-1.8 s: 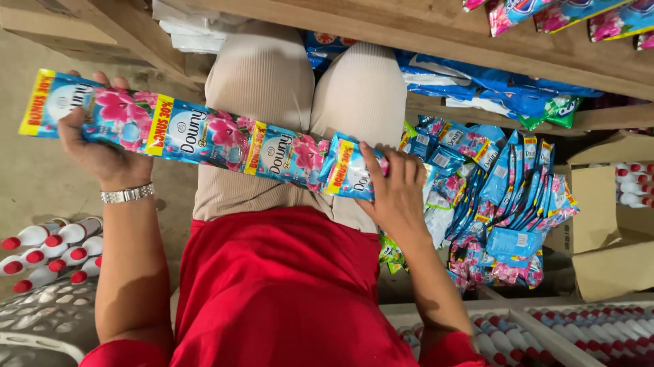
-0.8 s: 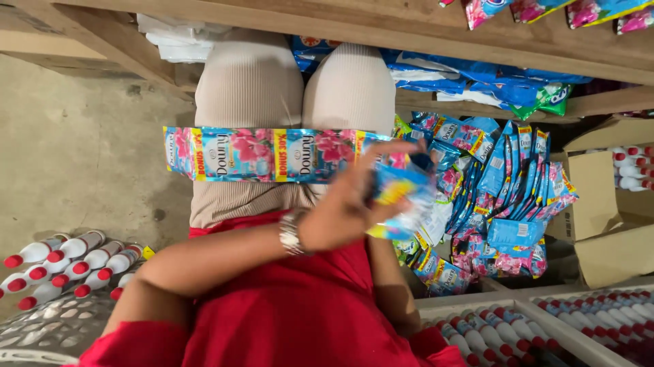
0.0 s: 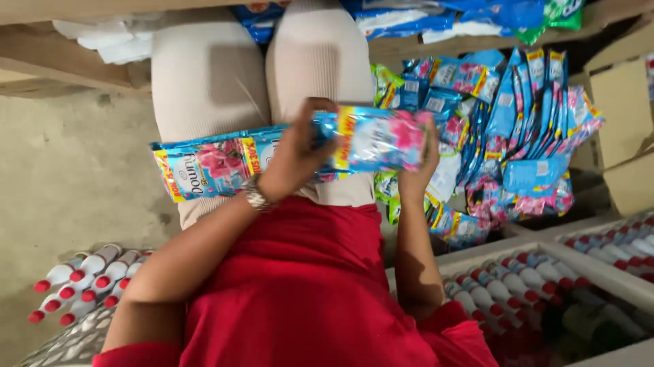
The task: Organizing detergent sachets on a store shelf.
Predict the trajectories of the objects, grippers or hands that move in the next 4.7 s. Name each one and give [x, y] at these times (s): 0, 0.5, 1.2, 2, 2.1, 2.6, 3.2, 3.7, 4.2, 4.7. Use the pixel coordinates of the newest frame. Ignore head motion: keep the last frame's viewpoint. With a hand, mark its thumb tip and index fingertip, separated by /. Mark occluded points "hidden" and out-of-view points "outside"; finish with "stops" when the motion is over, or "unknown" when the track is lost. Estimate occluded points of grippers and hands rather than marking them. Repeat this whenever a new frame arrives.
blue and pink Downy sachet strip: [301, 153] [312, 151] [284, 155] [285, 153] [277, 154] [285, 155] [307, 154] [302, 153] [308, 152] [311, 154]
left hand: [340, 141]/[335, 106] [333, 146]/[328, 121] [314, 153]/[320, 128] [319, 186]/[322, 117] [316, 184]/[318, 118] [325, 179]/[330, 119] [327, 178]/[340, 124] [353, 188]/[370, 115] [300, 145]/[300, 128] [259, 156]/[258, 149]
right hand: [410, 139]/[430, 118] [412, 136]/[441, 115] [367, 191]/[395, 125] [335, 177]/[342, 120] [342, 193]/[352, 118] [376, 185]/[401, 120] [455, 147]/[454, 136] [421, 160]/[408, 149] [418, 152]/[399, 139] [421, 126]/[395, 114]

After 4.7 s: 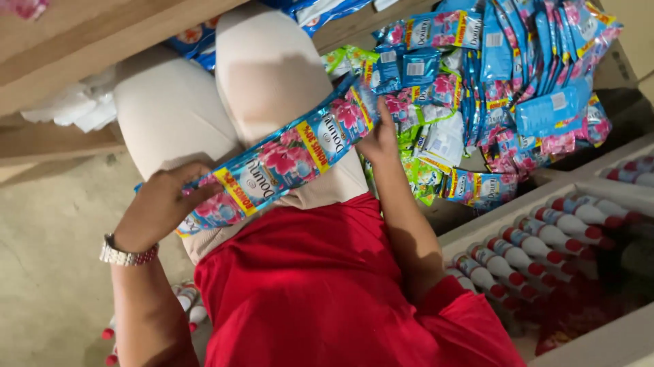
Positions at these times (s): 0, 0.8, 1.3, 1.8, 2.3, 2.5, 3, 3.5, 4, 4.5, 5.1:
blue and pink Downy sachet strip: [276, 165] [352, 152] [340, 143] [343, 149] [291, 165] [283, 180] [286, 176] [291, 170] [322, 155] [284, 172] [239, 174]
left hand: [216, 188]/[215, 181] [439, 141]/[449, 90] [451, 108]/[448, 90] [449, 104]/[445, 93] [451, 95]/[444, 96] [450, 95]/[437, 100] [421, 128]/[414, 116] [423, 106]/[419, 89] [377, 107]/[369, 97] [327, 104]/[331, 79] [181, 217]/[173, 217]
right hand: [383, 99]/[355, 95] [512, 125]/[501, 100] [502, 118]/[485, 100] [484, 111]/[505, 95] [465, 116]/[493, 95] [428, 131]/[434, 112] [443, 117]/[478, 83] [418, 120]/[413, 105] [488, 100]/[518, 110] [389, 138]/[426, 143] [296, 151]/[319, 146]

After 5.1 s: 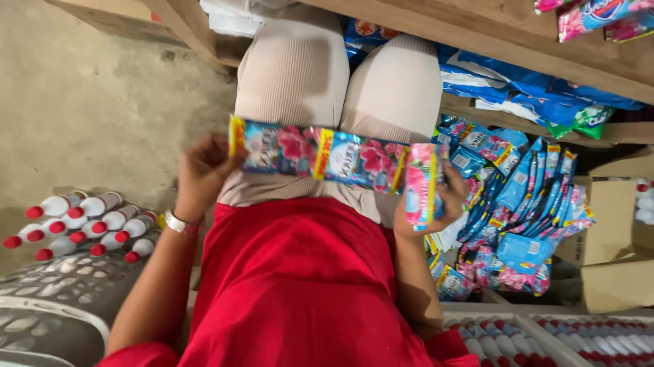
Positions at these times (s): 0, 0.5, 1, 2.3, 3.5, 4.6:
blue and pink Downy sachet strip: [337, 158] [291, 122] [310, 137] [325, 122] [337, 135] [421, 160]
left hand: [243, 154]/[235, 149] [142, 85]/[125, 79] [294, 164]/[296, 142] [284, 144]/[317, 72] [318, 156]/[318, 94] [379, 224]/[373, 154]
right hand: [408, 175]/[435, 185] [378, 143]/[429, 148] [349, 140]/[387, 141] [311, 172]/[330, 82] [356, 132]/[329, 119] [443, 163]/[439, 143]

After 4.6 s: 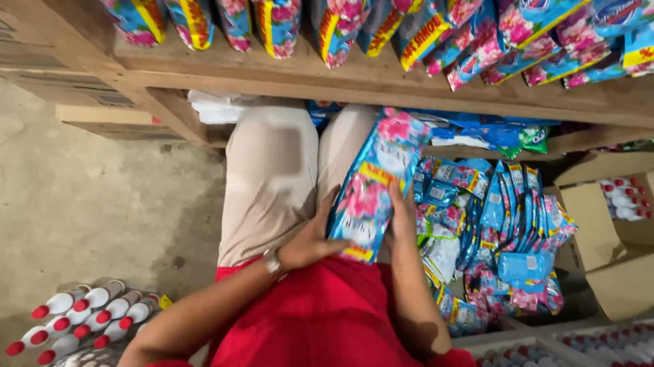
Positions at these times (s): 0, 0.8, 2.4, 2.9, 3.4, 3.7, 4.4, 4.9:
blue and pink Downy sachet strip: [376, 183] [387, 197] hidden hidden outside outside outside hidden
left hand: [351, 245]/[335, 186] [379, 230]/[362, 177] unknown
right hand: [394, 182]/[391, 168] [414, 194]/[394, 185] outside unknown

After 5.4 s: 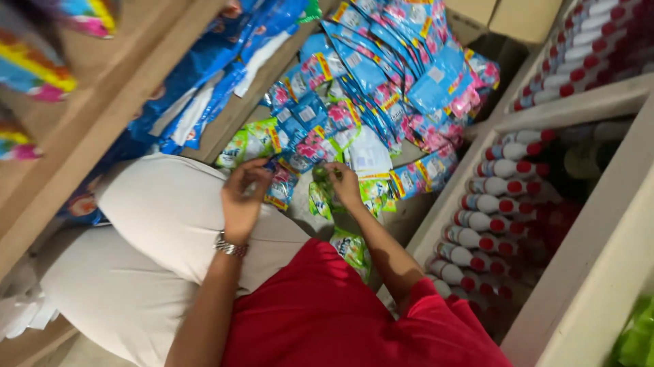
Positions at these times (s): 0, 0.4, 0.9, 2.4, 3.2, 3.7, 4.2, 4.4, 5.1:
blue and pink Downy sachet strip: [310, 122] [310, 122] [303, 124] [283, 164] [162, 247] [166, 274] [191, 258] [207, 241] [191, 283]
left hand: [268, 178]/[264, 163] [277, 182]/[275, 170] [276, 176]/[273, 166] [289, 228]/[281, 195] [234, 209]/[218, 181] outside outside [132, 336]/[119, 332] outside
right hand: [329, 171]/[325, 166] [338, 153]/[338, 150] [306, 158]/[315, 144] [354, 109]/[346, 105] [317, 158]/[303, 176] [299, 180]/[291, 193] [288, 138]/[292, 151] [309, 123]/[311, 124] [298, 171]/[303, 177]

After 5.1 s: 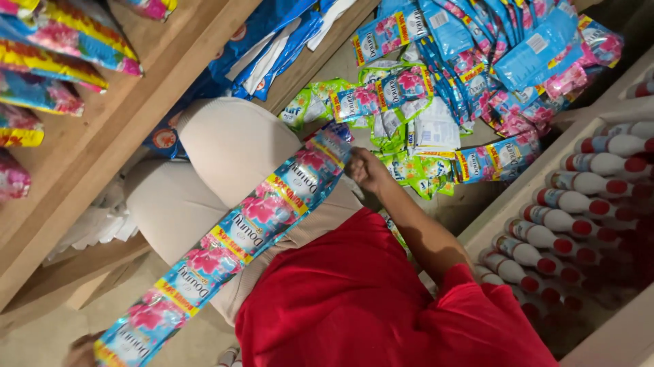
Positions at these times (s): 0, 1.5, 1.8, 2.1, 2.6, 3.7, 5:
blue and pink Downy sachet strip: [240, 232] [235, 233] [241, 240] [252, 240] [226, 246] [255, 225] [212, 234]
left hand: [106, 325]/[110, 325] [110, 336]/[117, 323] [115, 338]/[125, 333] [143, 316]/[155, 303] [106, 343]/[103, 328] [159, 284]/[163, 261] [97, 313]/[94, 266]
right hand: [357, 146]/[361, 153] [356, 138]/[346, 135] [363, 143]/[356, 132] [347, 160]/[341, 159] [363, 133]/[365, 133] [322, 143]/[308, 130] [310, 186]/[274, 169]

